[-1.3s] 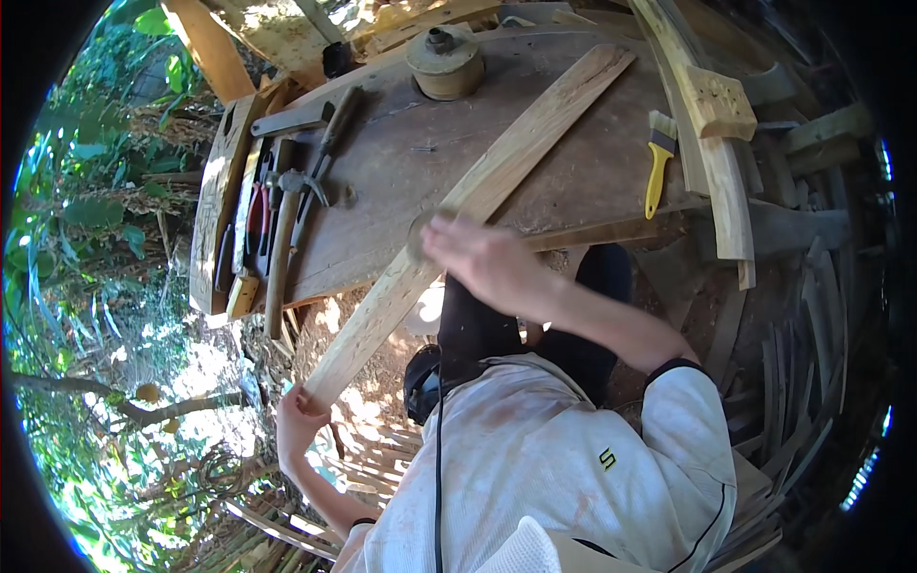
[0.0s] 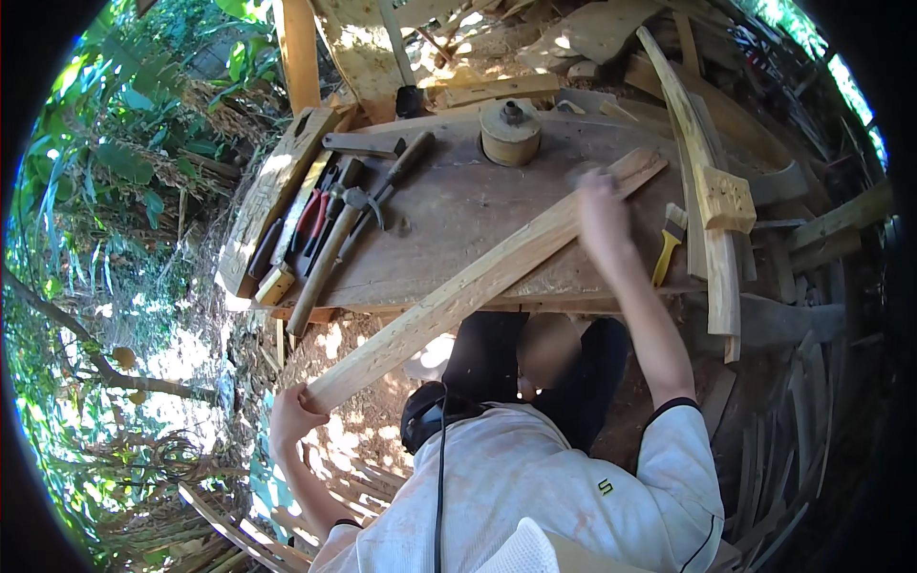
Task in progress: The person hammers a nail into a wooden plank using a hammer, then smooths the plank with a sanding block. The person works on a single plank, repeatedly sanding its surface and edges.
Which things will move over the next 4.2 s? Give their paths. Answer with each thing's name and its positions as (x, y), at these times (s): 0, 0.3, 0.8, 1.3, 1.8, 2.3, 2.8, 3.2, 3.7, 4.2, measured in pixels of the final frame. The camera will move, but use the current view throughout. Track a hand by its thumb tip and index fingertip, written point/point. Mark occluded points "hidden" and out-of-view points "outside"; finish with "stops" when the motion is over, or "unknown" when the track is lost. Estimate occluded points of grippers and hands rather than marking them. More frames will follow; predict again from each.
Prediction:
claw hammer with wooden handle: (328, 255) (328, 255) (328, 255) (335, 240) (353, 222) (623, 325) (625, 366) (617, 372) (607, 375) (604, 386)
round gray sanding pad: (587, 176) (611, 157) (616, 174) stops
long wooden plank: (484, 278) (490, 277) (501, 261) stops
small metal nail: hidden hidden hidden hidden hidden hidden hidden (488, 266) (460, 254) (566, 211)
left hand: (327, 419)/(309, 400) (329, 416)/(311, 395) (314, 358)/(278, 330) (322, 292)/(300, 288) (334, 289)/(322, 289) (501, 283)/(505, 269) (475, 199)/(469, 193) (481, 266)/(483, 256) (452, 252)/(451, 243) (566, 206)/(562, 200)
right hand: (590, 200)/(592, 189) (601, 170)/(602, 164) (564, 228)/(573, 199) (584, 306)/(581, 292) (529, 320)/(527, 291) (614, 325)/(623, 292) (616, 372)/(624, 340) (608, 375)/(613, 345) (596, 384)/(597, 355) (594, 391)/(596, 361)

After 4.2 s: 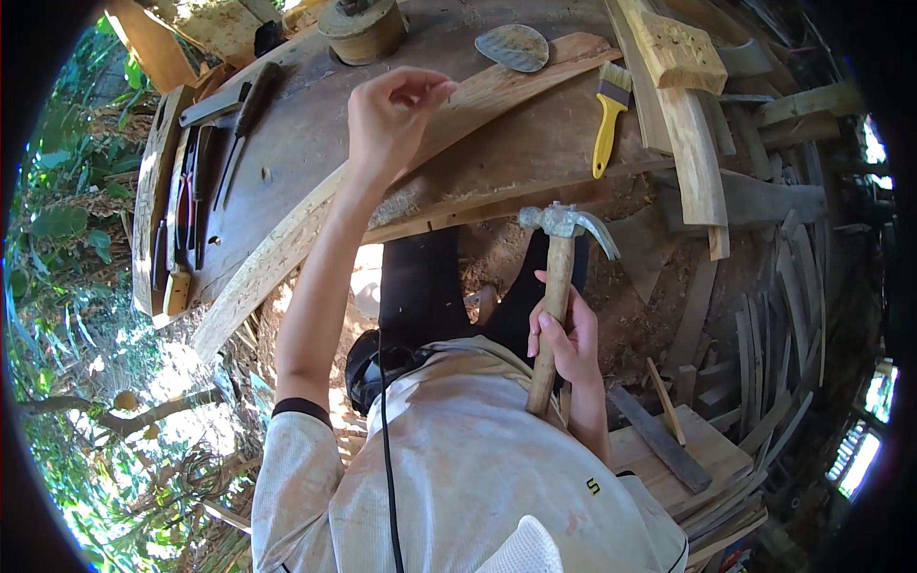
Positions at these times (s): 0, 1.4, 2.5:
claw hammer with wooden handle: (555, 304) (537, 301) (502, 178)
left hand: (447, 88)/(442, 83) (446, 97)/(448, 88) (453, 105)/(440, 60)
right hand: (542, 313)/(539, 273) (524, 314)/(520, 273) (499, 161)/(480, 142)

